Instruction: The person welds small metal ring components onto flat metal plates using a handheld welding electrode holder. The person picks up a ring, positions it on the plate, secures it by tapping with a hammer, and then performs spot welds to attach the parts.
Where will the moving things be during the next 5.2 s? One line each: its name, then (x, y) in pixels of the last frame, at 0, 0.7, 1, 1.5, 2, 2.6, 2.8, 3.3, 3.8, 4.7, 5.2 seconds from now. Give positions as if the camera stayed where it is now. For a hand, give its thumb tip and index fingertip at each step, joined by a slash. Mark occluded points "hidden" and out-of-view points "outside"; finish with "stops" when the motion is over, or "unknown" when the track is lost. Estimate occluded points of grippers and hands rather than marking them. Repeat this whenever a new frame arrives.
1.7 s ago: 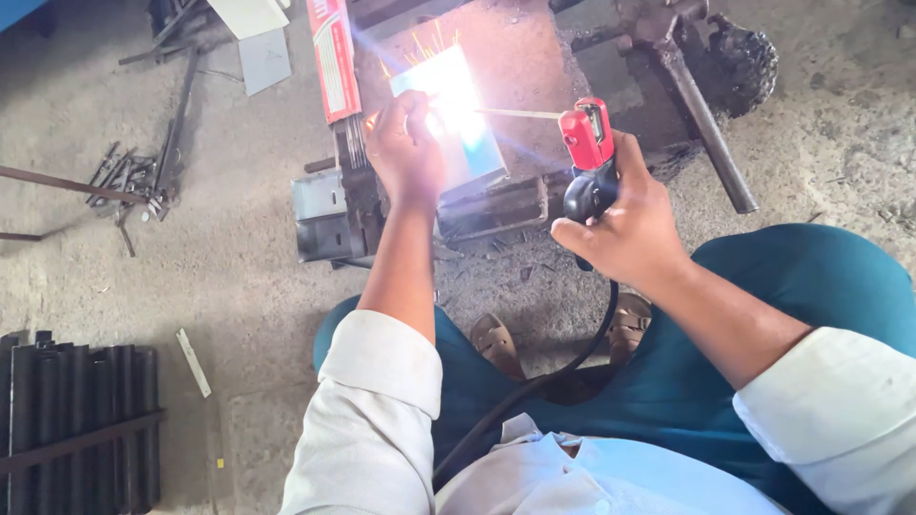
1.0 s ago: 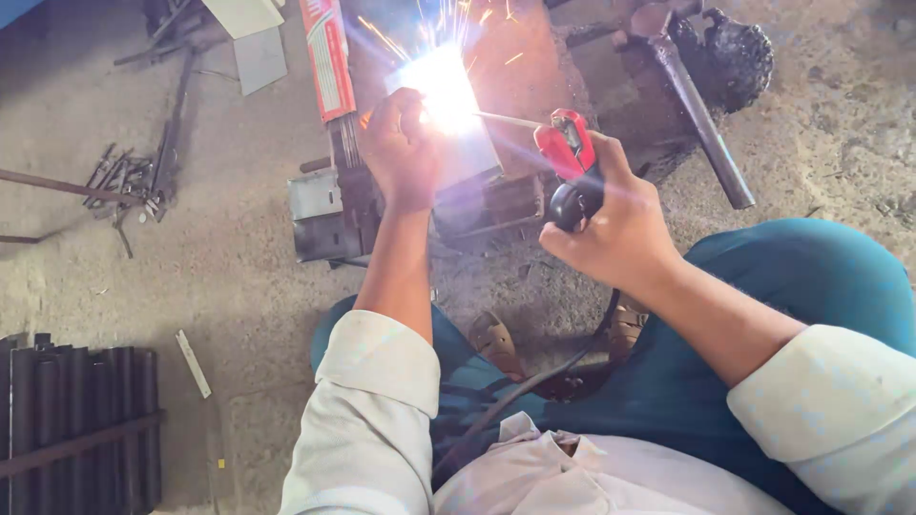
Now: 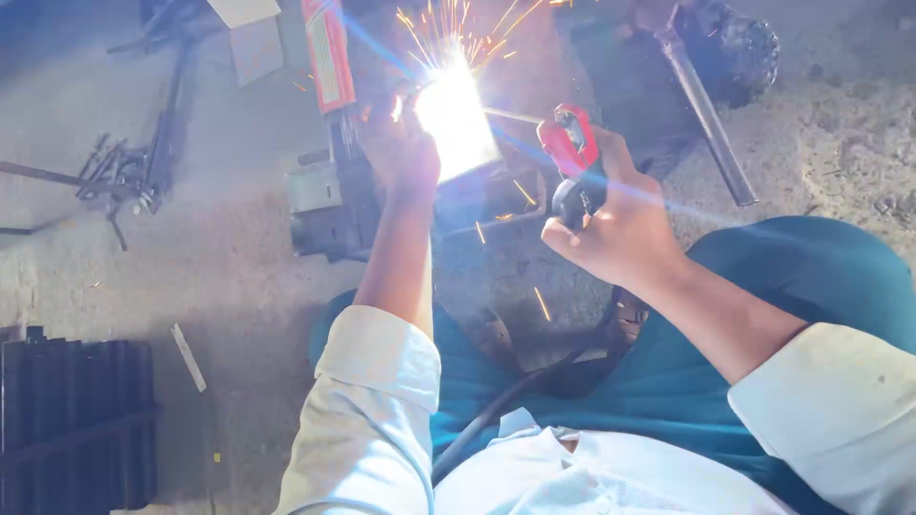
red and black electrode holder: (574, 166) (664, 108) (654, 103) (662, 107) (676, 105) (642, 120) (636, 113) (620, 127) (624, 122) (627, 125) (630, 129)
metal tray plate with ring: (451, 117) (441, 120) (419, 121) (406, 118) (416, 131) (470, 126) (472, 114) (475, 108) (482, 104) stops
left hand: (408, 102)/(412, 85) (404, 98)/(405, 92) (414, 137)/(366, 129) (454, 163)/(382, 157) (376, 216)/(446, 166) (428, 196)/(394, 109) (427, 191)/(392, 97) (430, 189)/(397, 92) stops
right hand: (558, 215)/(579, 129) (618, 146)/(663, 78) (609, 134)/(648, 72) (623, 118)/(685, 52) (637, 118)/(707, 46) (605, 155)/(675, 48) (601, 156)/(661, 47) (590, 168)/(644, 67) (589, 162)/(651, 59) (595, 168)/(651, 66) (597, 166)/(655, 65)

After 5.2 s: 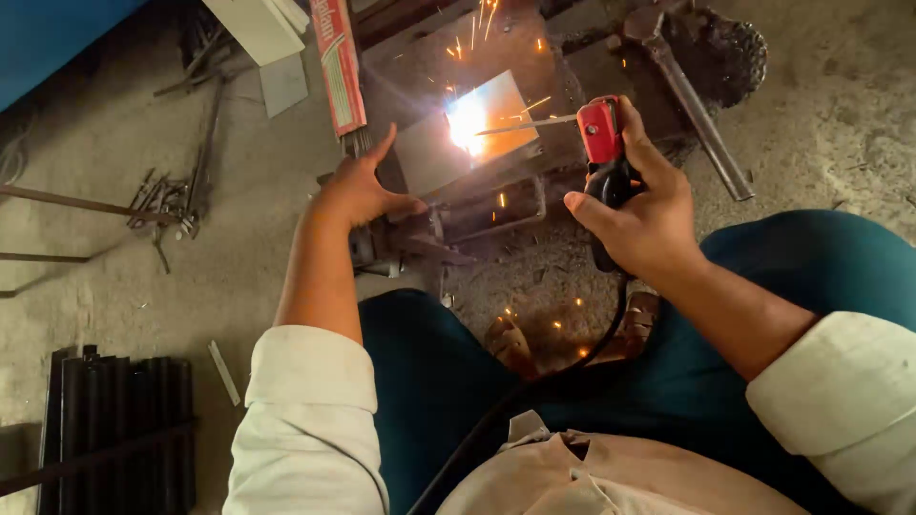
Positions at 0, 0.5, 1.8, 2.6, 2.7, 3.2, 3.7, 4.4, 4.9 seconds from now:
red and black electrode holder: (605, 160) (630, 148) (387, 273) (385, 277) (385, 278) (388, 278) (395, 279) (390, 280) (385, 282)
left hand: (420, 217)/(390, 125) (439, 204)/(374, 110) (587, 290)/(606, 255) (584, 292)/(605, 259) (586, 293)/(607, 259) (594, 287)/(616, 255) (591, 290)/(613, 259) stops
right hand: (575, 198)/(626, 97) (592, 181)/(646, 95) (405, 295)/(367, 260) (407, 301)/(367, 272) (407, 301)/(367, 270) (413, 300)/(380, 292) (420, 306)/(394, 296) (413, 303)/(376, 277) (409, 303)/(369, 277)

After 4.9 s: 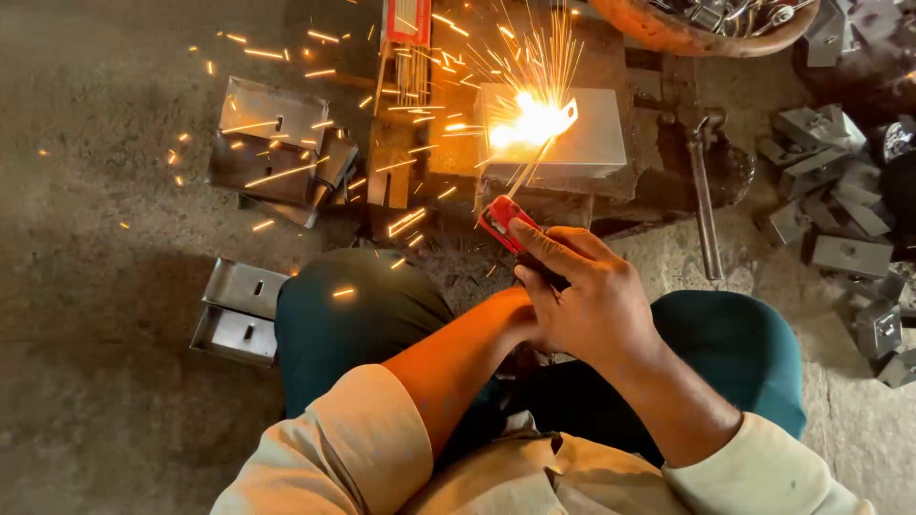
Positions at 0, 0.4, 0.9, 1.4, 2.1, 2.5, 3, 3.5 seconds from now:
red and black electrode holder: (518, 237) (518, 237) (526, 242) (549, 245) (559, 238) (815, 213) hidden hidden
metal tray plate with ring: (551, 130) (551, 130) (551, 130) (551, 130) (551, 130) (551, 130) (551, 130) (541, 110)
left hand: (590, 322)/(608, 309) (589, 322)/(607, 310) (588, 321)/(607, 309) (575, 331)/(592, 321) (570, 334)/(581, 325) (561, 353)/(547, 322) (511, 166)/(514, 52) (499, 182)/(522, 81)
right hand: (521, 271)/(514, 223) (522, 271)/(516, 220) (531, 273)/(535, 229) (553, 278)/(553, 230) (561, 271)/(567, 221) (826, 236)/(822, 205) unknown

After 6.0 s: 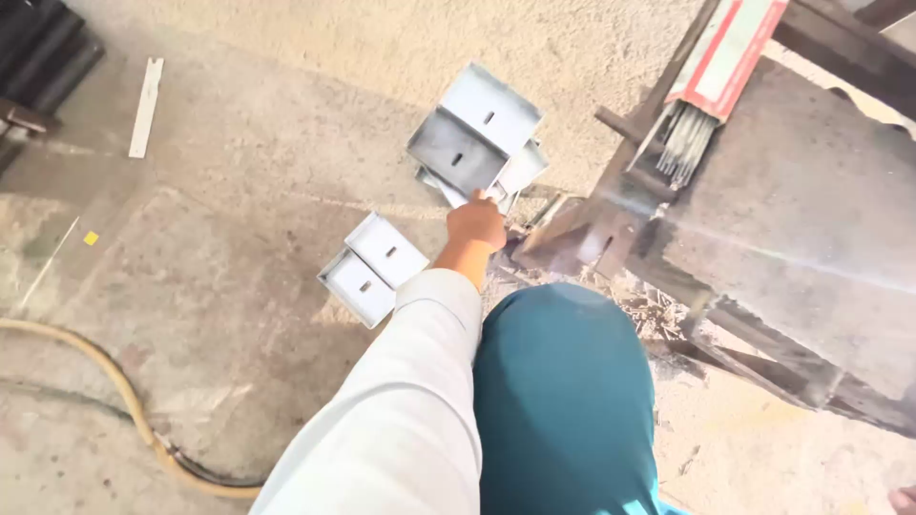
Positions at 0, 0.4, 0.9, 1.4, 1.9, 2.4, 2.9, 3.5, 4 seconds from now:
slotted metal tray plate: (457, 154) (475, 154) (843, 398) (862, 403) (867, 436) (897, 455) stops
shiny metal ring component: hidden hidden hidden hidden hidden outside outside (915, 369) (904, 359)
left hand: (497, 225)/(494, 212) (458, 140)/(455, 128) (871, 411)/(910, 345) (864, 390)/outside outside outside outside outside outside

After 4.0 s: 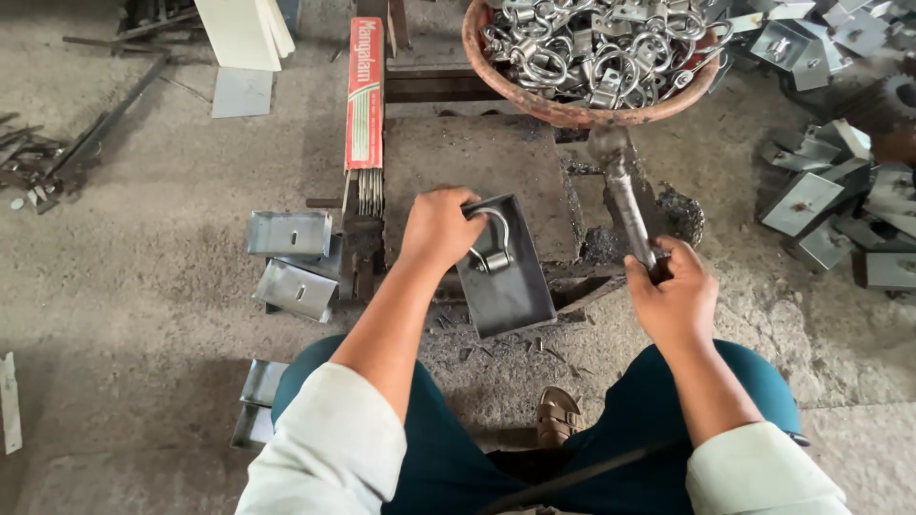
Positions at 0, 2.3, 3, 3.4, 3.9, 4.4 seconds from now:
red and black electrode holder: hidden (780, 305) (577, 286) (567, 288) stops
slotted metal tray plate: (504, 272) (464, 209) (467, 210) stops
shiny metal ring component: (488, 239) (458, 194) (462, 196) (463, 196) hidden hidden
metal-handled hammer: (627, 200) (669, 271) stops
left hand: (484, 218)/(478, 202) (451, 190)/(449, 184) stops
right hand: (632, 264)/(654, 242) (821, 296)/(819, 290) (539, 327)/(575, 292) (530, 330)/(565, 296) (529, 331)/(562, 297) (528, 329)/(561, 286)

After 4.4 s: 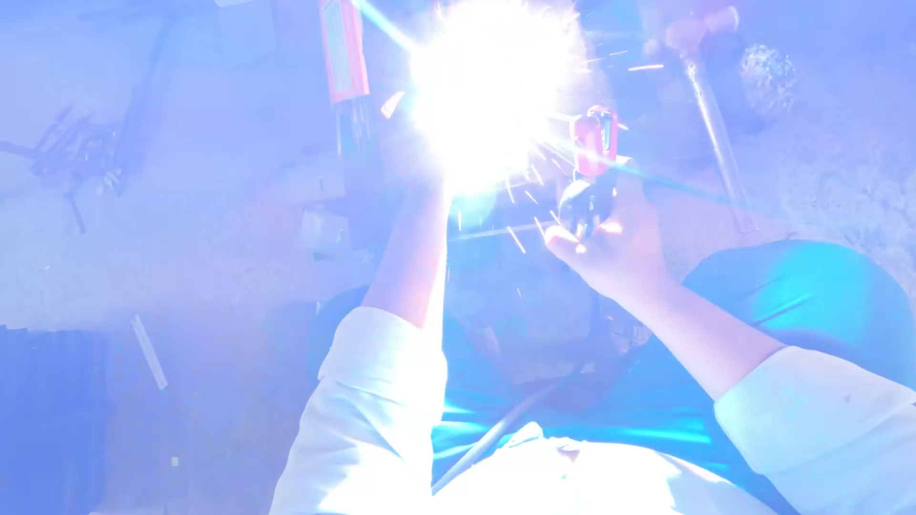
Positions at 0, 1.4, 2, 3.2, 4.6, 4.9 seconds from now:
red and black electrode holder: (593, 172) (595, 174) (583, 179) (606, 163) (604, 166) (668, 118)
right hand: (551, 230)/(585, 172) (565, 223)/(602, 157) (554, 231)/(587, 174) (567, 202)/(605, 149) (567, 214)/(613, 145) (618, 166)/(696, 96)

